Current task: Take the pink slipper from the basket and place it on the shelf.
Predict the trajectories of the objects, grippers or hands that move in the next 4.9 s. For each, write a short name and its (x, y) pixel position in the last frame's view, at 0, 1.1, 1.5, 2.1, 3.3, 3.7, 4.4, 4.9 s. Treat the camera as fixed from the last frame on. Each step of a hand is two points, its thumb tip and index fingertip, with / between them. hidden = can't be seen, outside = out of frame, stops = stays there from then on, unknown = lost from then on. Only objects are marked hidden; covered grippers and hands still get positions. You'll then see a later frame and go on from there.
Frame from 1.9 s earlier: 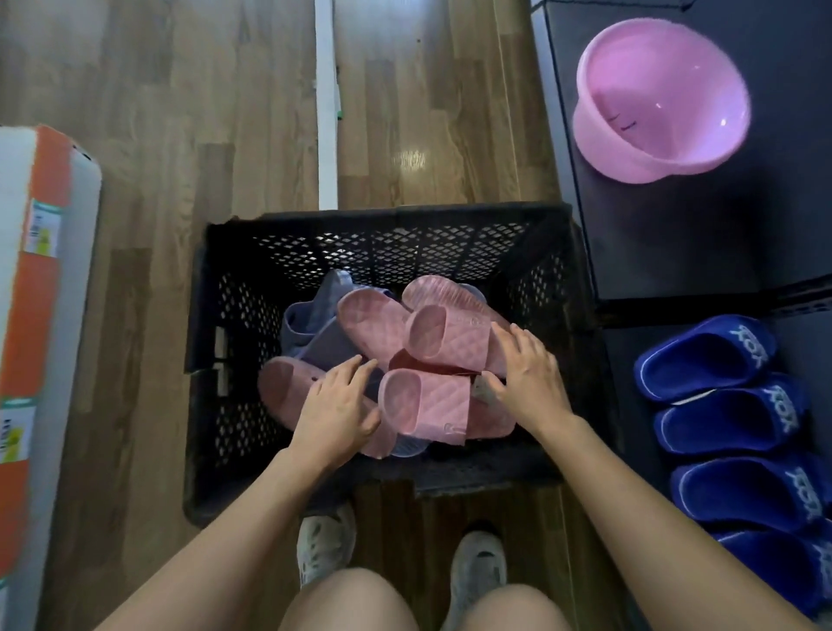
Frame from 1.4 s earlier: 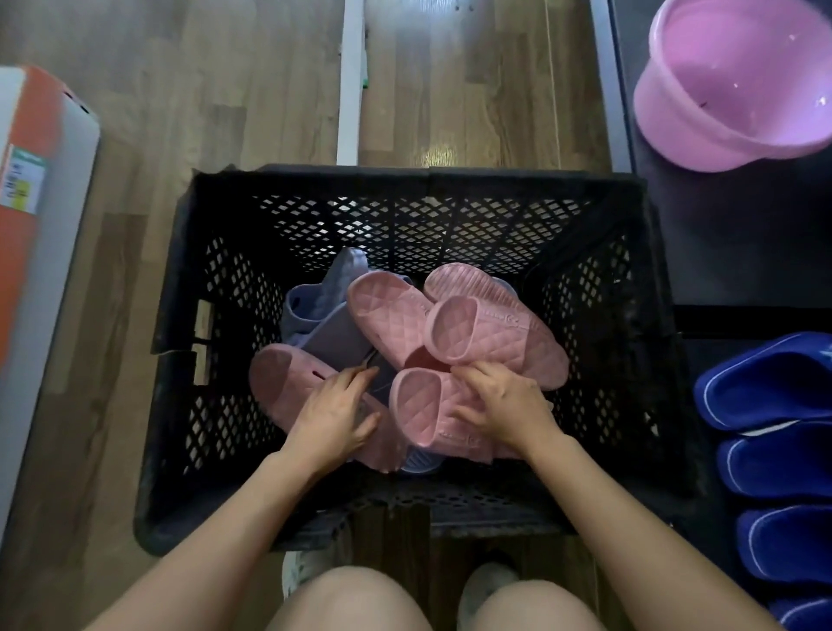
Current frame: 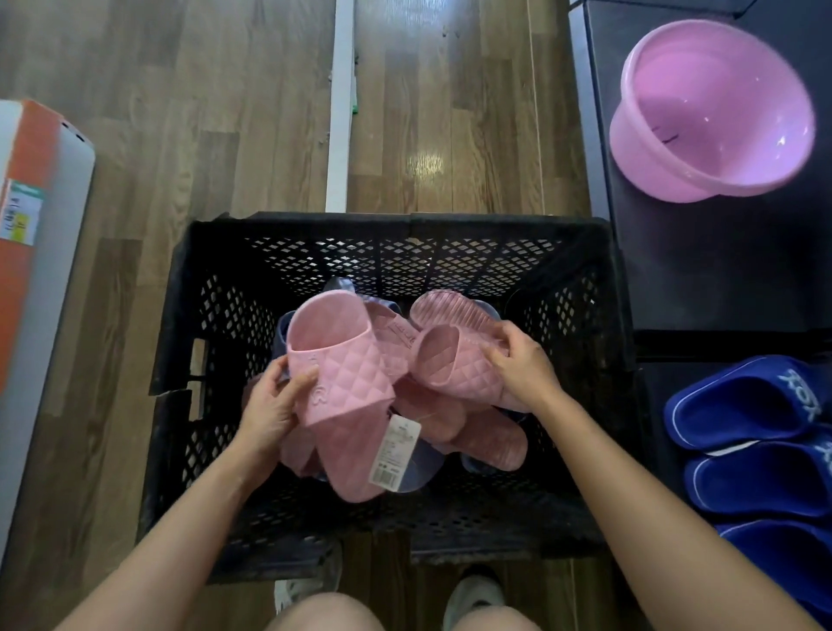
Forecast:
pink quilted slipper: (341, 393) (279, 431) hidden hidden hidden hidden hidden hidden
pink quilted slipper: (465, 367) (542, 393) outside hidden hidden hidden hidden hidden
left hand: (322, 368)/(317, 355) (247, 378)/(262, 353) unknown
right hand: (482, 339)/(483, 323) (537, 359)/(565, 340) unknown

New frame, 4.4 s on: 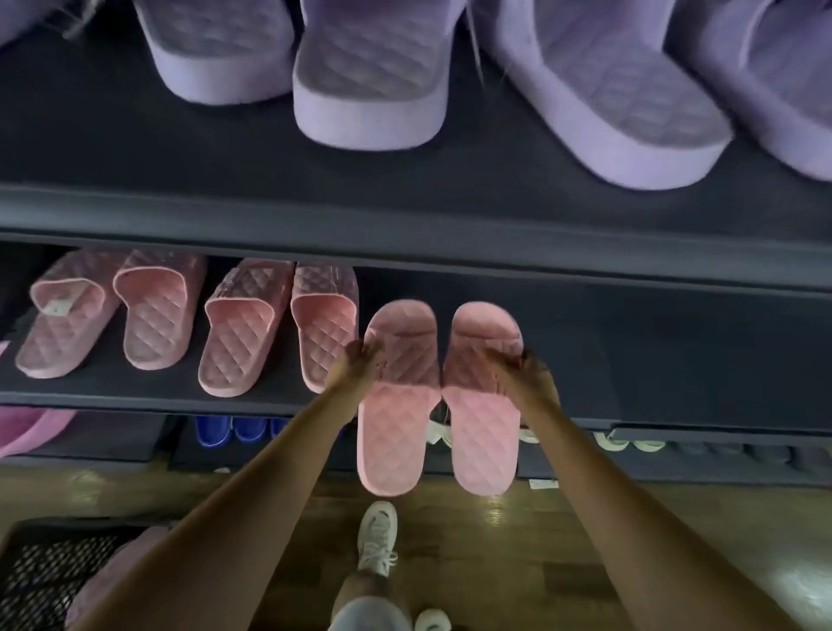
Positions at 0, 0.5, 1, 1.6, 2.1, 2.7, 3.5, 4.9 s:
pink quilted slipper: (398, 396) (403, 348) (402, 325) (397, 330) stops
pink quilted slipper: (484, 397) (472, 351) (464, 331) stops
left hand: (378, 333)/(383, 349) (391, 298)/(376, 288) (410, 324)/(395, 277) (357, 372)/(339, 316) (102, 567)/(62, 506) outside outside outside
right hand: (482, 350)/(505, 353) (476, 303)/(486, 312) (441, 320)/(480, 280) (447, 383)/(459, 330) (262, 505)/(259, 439) outside outside outside

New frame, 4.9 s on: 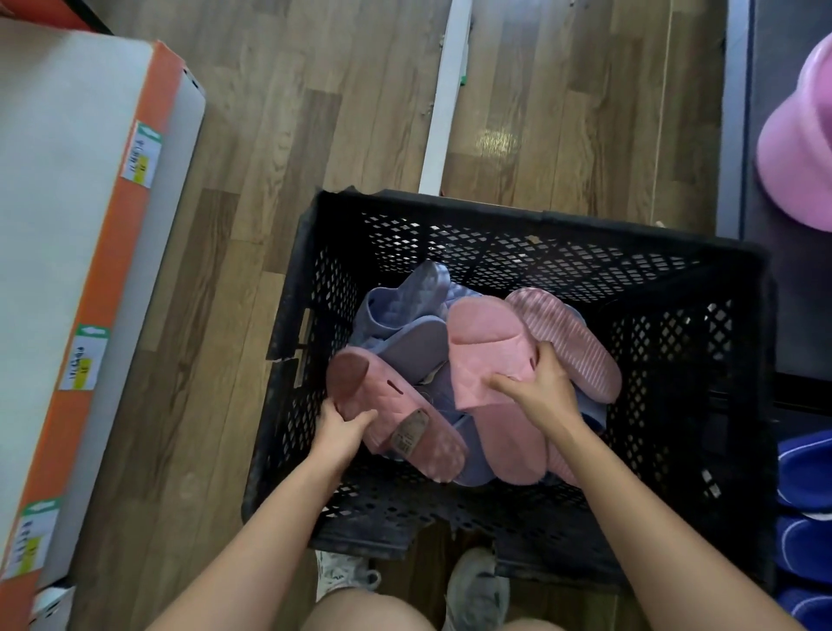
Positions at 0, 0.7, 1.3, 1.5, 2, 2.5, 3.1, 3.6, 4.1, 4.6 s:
pink quilted slipper: (397, 414) (410, 405) (441, 390) (442, 391) (441, 419) hidden hidden hidden hidden hidden
pink quilted slipper: (495, 388) (509, 409) (530, 410) (530, 412) (640, 454) hidden hidden hidden hidden hidden
left hand: (376, 414)/(345, 395) (385, 391)/(389, 390) (449, 372)/(407, 363) (445, 382)/(416, 374) (450, 404)/(412, 373) unknown
right hand: (484, 376)/(523, 350) (495, 401)/(534, 377) (514, 394)/(567, 381) (519, 398)/(567, 382) (639, 449)/(711, 411) unknown

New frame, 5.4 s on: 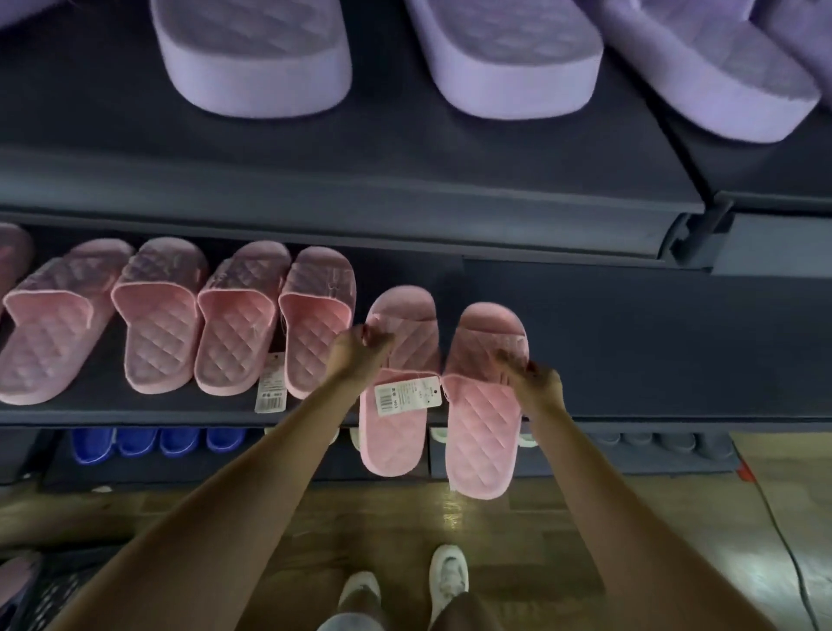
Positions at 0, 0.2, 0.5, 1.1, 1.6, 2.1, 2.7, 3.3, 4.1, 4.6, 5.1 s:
pink quilted slipper: (399, 380) (393, 370) (393, 370) (386, 342) (383, 342) (383, 342) (383, 342) hidden hidden hidden hidden
pink quilted slipper: (485, 398) (471, 376) (463, 369) (453, 342) (454, 343) (454, 343) (454, 343) hidden hidden hidden hidden
left hand: (392, 329)/(384, 343) (398, 309)/(369, 285) (421, 391)/(423, 331) (387, 369)/(383, 319) (273, 467)/(255, 393) outside unknown
right hand: (496, 345)/(505, 364) (486, 328)/(491, 340) (458, 341)/(499, 317) (447, 350)/(477, 312) (439, 433)/(452, 365) (292, 582)/(284, 466) outside outside outside outside outside

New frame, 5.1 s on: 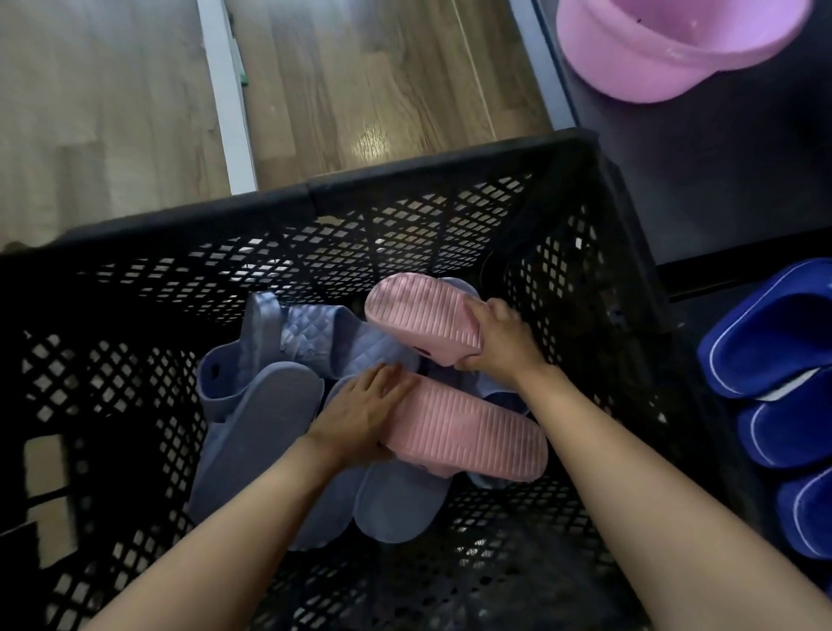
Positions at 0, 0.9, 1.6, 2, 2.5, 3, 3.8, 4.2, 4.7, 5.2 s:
pink quilted slipper: (429, 317) (530, 451) hidden hidden hidden hidden hidden hidden hidden hidden
pink quilted slipper: (462, 429) (426, 575) hidden hidden hidden hidden hidden hidden hidden hidden
left hand: (386, 472)/(409, 384) (324, 561)/(356, 530) unknown
right hand: (453, 361)/(467, 291) (583, 492)/(554, 473) unknown

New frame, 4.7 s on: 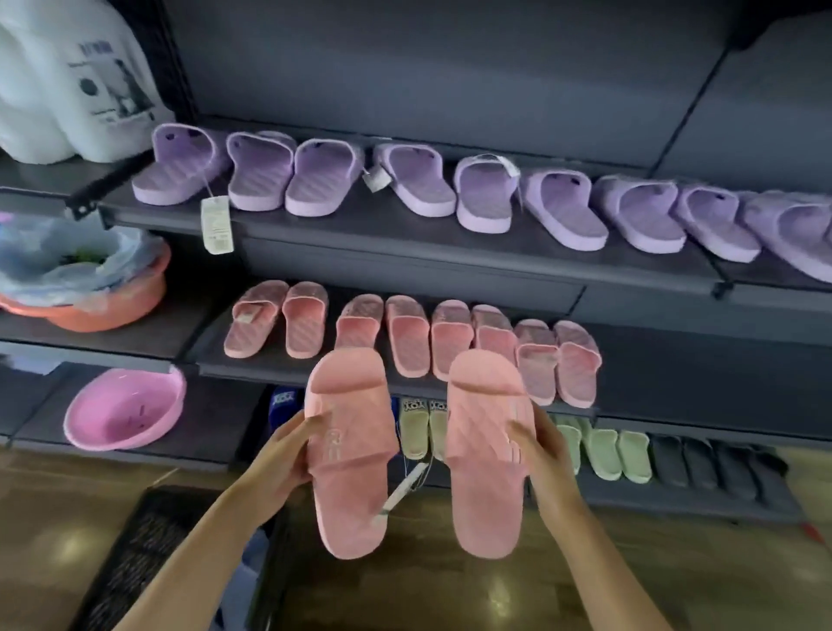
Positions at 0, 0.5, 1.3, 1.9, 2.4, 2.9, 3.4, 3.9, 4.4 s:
pink quilted slipper: (350, 450) (541, 457) (636, 397) (624, 384) (628, 378) (619, 368) stops
pink quilted slipper: (489, 451) (659, 474) (715, 413) (674, 393) (672, 384) (661, 373) (668, 371) stops
left hand: (335, 414)/(340, 409) (529, 417)/(530, 414) (631, 366)/(623, 364) (624, 352)/(610, 353) (645, 387)/(611, 351) (636, 381)/(614, 342) (651, 373)/(632, 337) (596, 400)/(568, 363) (431, 525)/(387, 491)
right hand: (496, 423)/(504, 401) (674, 449)/(674, 431) (727, 391)/(727, 384) (687, 366)/(689, 365) (659, 392)/(683, 362) (646, 383)/(664, 351) (678, 381)/(678, 351) (644, 389)/(628, 356) (514, 424)/(486, 385)

